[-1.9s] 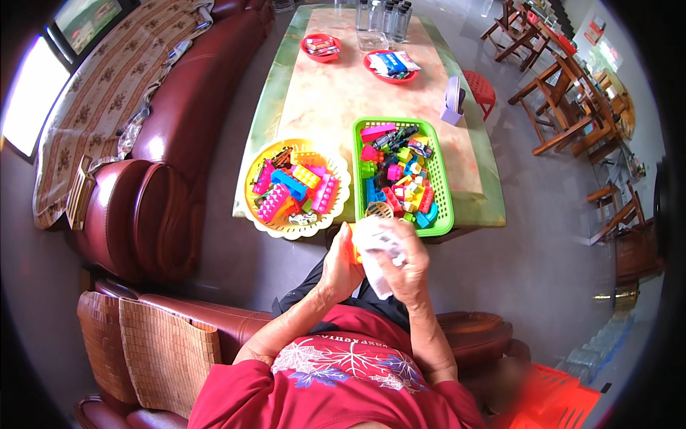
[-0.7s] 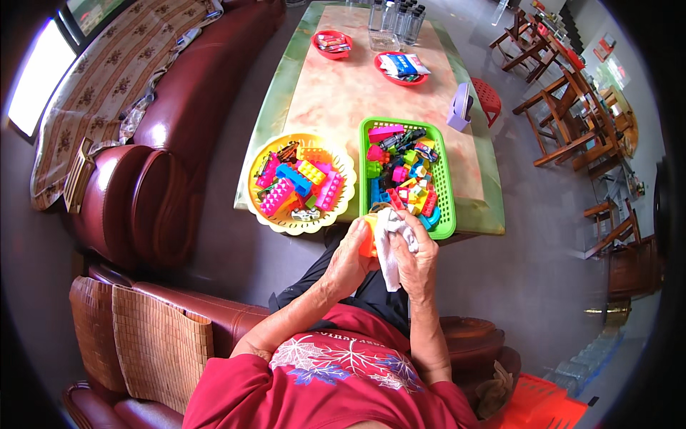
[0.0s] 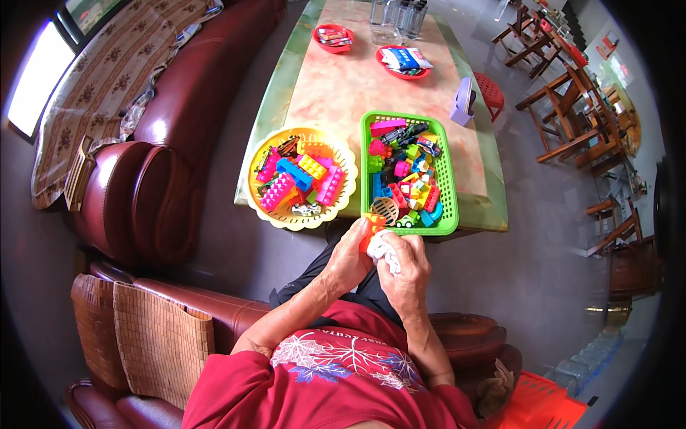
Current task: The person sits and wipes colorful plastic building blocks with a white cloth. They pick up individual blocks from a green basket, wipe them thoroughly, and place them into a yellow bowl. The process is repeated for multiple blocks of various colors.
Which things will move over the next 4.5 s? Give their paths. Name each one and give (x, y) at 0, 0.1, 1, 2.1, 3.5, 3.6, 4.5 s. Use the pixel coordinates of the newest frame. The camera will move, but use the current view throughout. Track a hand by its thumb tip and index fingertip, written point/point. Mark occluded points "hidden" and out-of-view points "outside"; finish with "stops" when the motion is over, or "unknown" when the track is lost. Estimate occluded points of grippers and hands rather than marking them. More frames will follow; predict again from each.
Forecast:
orange building block: (371, 232) (370, 235) (364, 233) (372, 241) (370, 253) (371, 248) (371, 247)
white cloth: (384, 250) (389, 245) (371, 265) (400, 249) (402, 260) (406, 262) (381, 265)
left hand: (360, 219)/(380, 218) (363, 221)/(382, 219) (352, 217)/(362, 209) (358, 221)/(392, 222) (378, 246)/(392, 233) (373, 239)/(389, 226) (365, 228)/(387, 228)
right hand: (387, 256)/(389, 235) (386, 248)/(391, 228) (368, 274)/(365, 257) (406, 248)/(408, 226) (404, 261)/(397, 244) (410, 262)/(403, 245) (376, 272)/(380, 251)

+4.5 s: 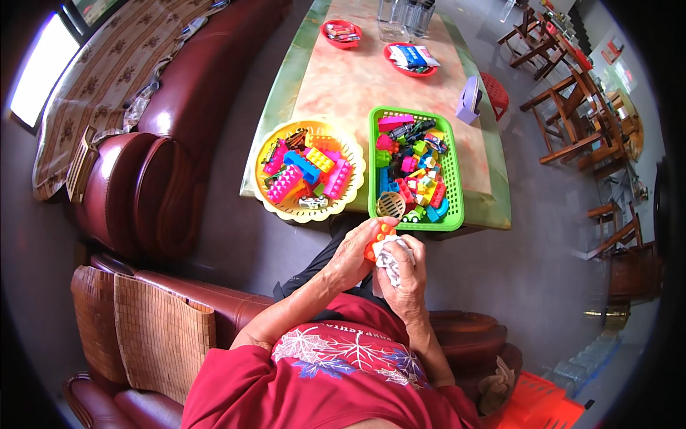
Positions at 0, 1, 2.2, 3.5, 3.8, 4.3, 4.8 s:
orange building block: (378, 240) (375, 249) (370, 237) (372, 238) (366, 235) (371, 245) (355, 227)
white cloth: (388, 258) (399, 232) (386, 255) (409, 236) (381, 253) (396, 224) (368, 269)
left hand: (373, 221)/(394, 222) (373, 225)/(390, 217) (362, 220)/(375, 217) (362, 219)/(375, 219) (361, 217)/(370, 215) (369, 221)/(374, 221) (353, 208)/(362, 206)
right hand: (383, 266)/(388, 244) (390, 239)/(393, 222) (377, 260)/(386, 234) (397, 234)/(413, 216) (371, 253)/(379, 234) (386, 222)/(392, 211) (361, 265)/(365, 250)

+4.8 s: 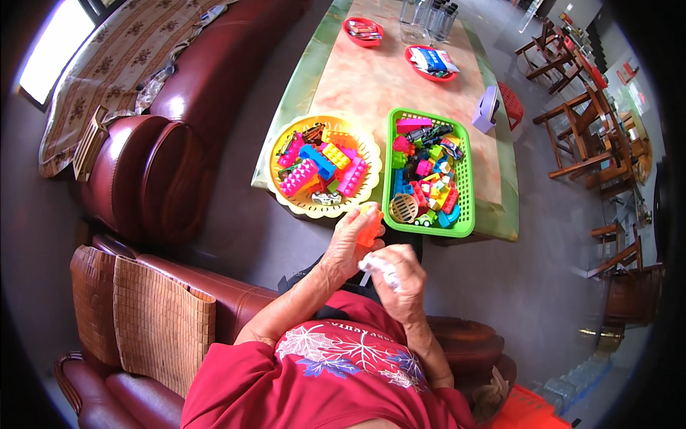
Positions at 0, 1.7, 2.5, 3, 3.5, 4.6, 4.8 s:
orange building block: (369, 226) (281, 161) (288, 159) stops
white cloth: (379, 269) (384, 263) (392, 265) (416, 263) (417, 260) (424, 255) (442, 236)
long pink building block: (414, 124) (414, 124) (414, 124) (414, 124) (414, 124) (405, 158) (410, 201)
left hand: (368, 207)/(377, 206) (299, 160)/(283, 148) (343, 164)/(338, 147) (415, 182)/(417, 171) (398, 152)/(400, 143) (407, 167)/(404, 157) (413, 201)/(413, 191)
right hand: (372, 264)/(378, 250) (378, 263)/(383, 251) (387, 265)/(393, 253) (410, 263)/(420, 251) (413, 259)/(421, 248) (420, 256)/(429, 246) (431, 232)/(441, 221)

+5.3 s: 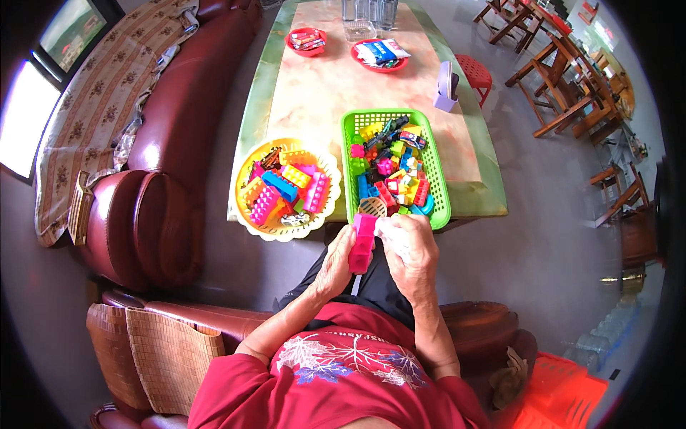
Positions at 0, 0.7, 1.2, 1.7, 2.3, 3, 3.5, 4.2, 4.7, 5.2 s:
white cloth: (390, 234) (394, 238) (387, 246) (376, 247) (375, 226) (374, 243) (376, 252) (379, 243) (381, 238) (363, 257)
long pink building block: (362, 242) (369, 244) (366, 237) (361, 237) (361, 257) (357, 239) (363, 233) (359, 231) (363, 245) (356, 235)
left hand: (349, 227)/(368, 228) (366, 238)/(370, 235) (358, 235)/(363, 220) (351, 226)/(367, 219) (359, 234)/(369, 226) (342, 225)/(365, 218) (354, 229)/(361, 223) (358, 235)/(358, 229) (359, 234)/(361, 229) (350, 229)/(353, 225)
right hand: (383, 237)/(389, 222) (386, 238)/(391, 223) (372, 258)/(370, 245) (367, 258)/(364, 241) (374, 238)/(374, 224) (363, 258)/(365, 233) (370, 266)/(365, 252) (363, 260)/(364, 246) (383, 245)/(387, 236) (368, 264)/(369, 254)

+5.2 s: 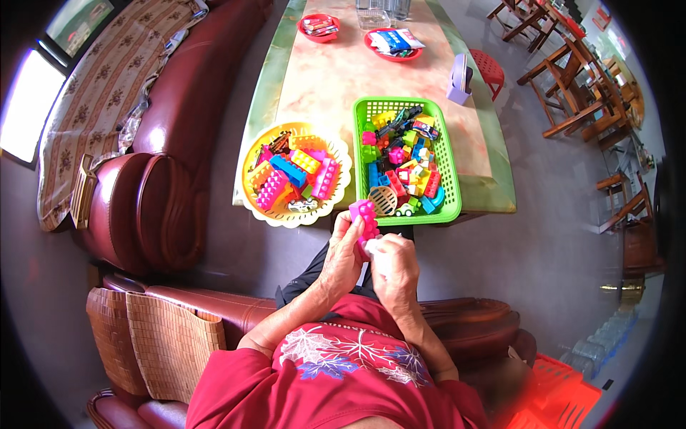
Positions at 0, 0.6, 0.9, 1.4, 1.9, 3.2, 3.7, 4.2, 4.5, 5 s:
white cloth: (371, 247) (368, 245) (397, 241) (366, 254) (383, 247) (386, 233) (393, 245) (406, 246) (446, 237) (391, 233)
long pink building block: (364, 223) (365, 220) (369, 233) (365, 223) (365, 230) (374, 243) (379, 244) (385, 243) (392, 243) (380, 262)
left hand: (359, 217)/(361, 213) (362, 221)/(361, 215) (364, 221)/(366, 217) (363, 225)/(361, 216) (358, 222)/(360, 216) (374, 230)/(377, 226) (383, 246)/(385, 242) (388, 255)/(388, 248) (389, 258)/(390, 252) (385, 248)/(387, 243)
right hand: (376, 253)/(377, 244) (373, 249)/(376, 241) (384, 239)/(395, 229) (371, 259)/(369, 249) (386, 255)/(385, 246) (391, 239)/(390, 228) (394, 245)/(393, 232) (403, 242)/(404, 230) (436, 231)/(440, 220) (395, 237)/(399, 222)

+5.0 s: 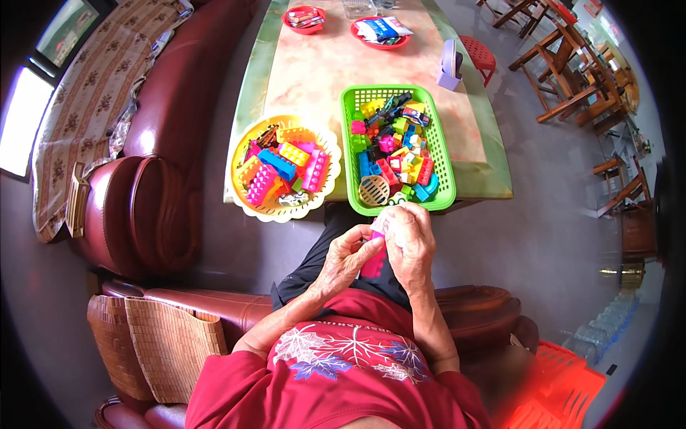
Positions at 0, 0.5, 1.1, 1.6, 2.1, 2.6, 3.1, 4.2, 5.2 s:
white cloth: (384, 223) (362, 249) (356, 245) (376, 226) (355, 262) (360, 258) (363, 220) (365, 223) (350, 254)
long pink building block: (374, 254) (363, 234) (357, 226) (363, 245) (354, 233) (355, 233) (355, 246) (358, 245) (340, 221)
left hand: (379, 239)/(381, 234) (349, 222)/(364, 230) (349, 218)/(358, 218) (357, 218)/(365, 223) (348, 219)/(351, 219) (347, 217)/(354, 216) (350, 215)/(355, 215) (352, 219)/(357, 218) (323, 205)/(345, 205)
right hand: (389, 228)/(392, 212) (368, 264)/(363, 252) (360, 252)/(356, 244) (375, 235)/(378, 219) (361, 273)/(354, 262) (356, 277)/(347, 265) (366, 232)/(366, 211) (374, 227)/(369, 219) (352, 266)/(341, 257)

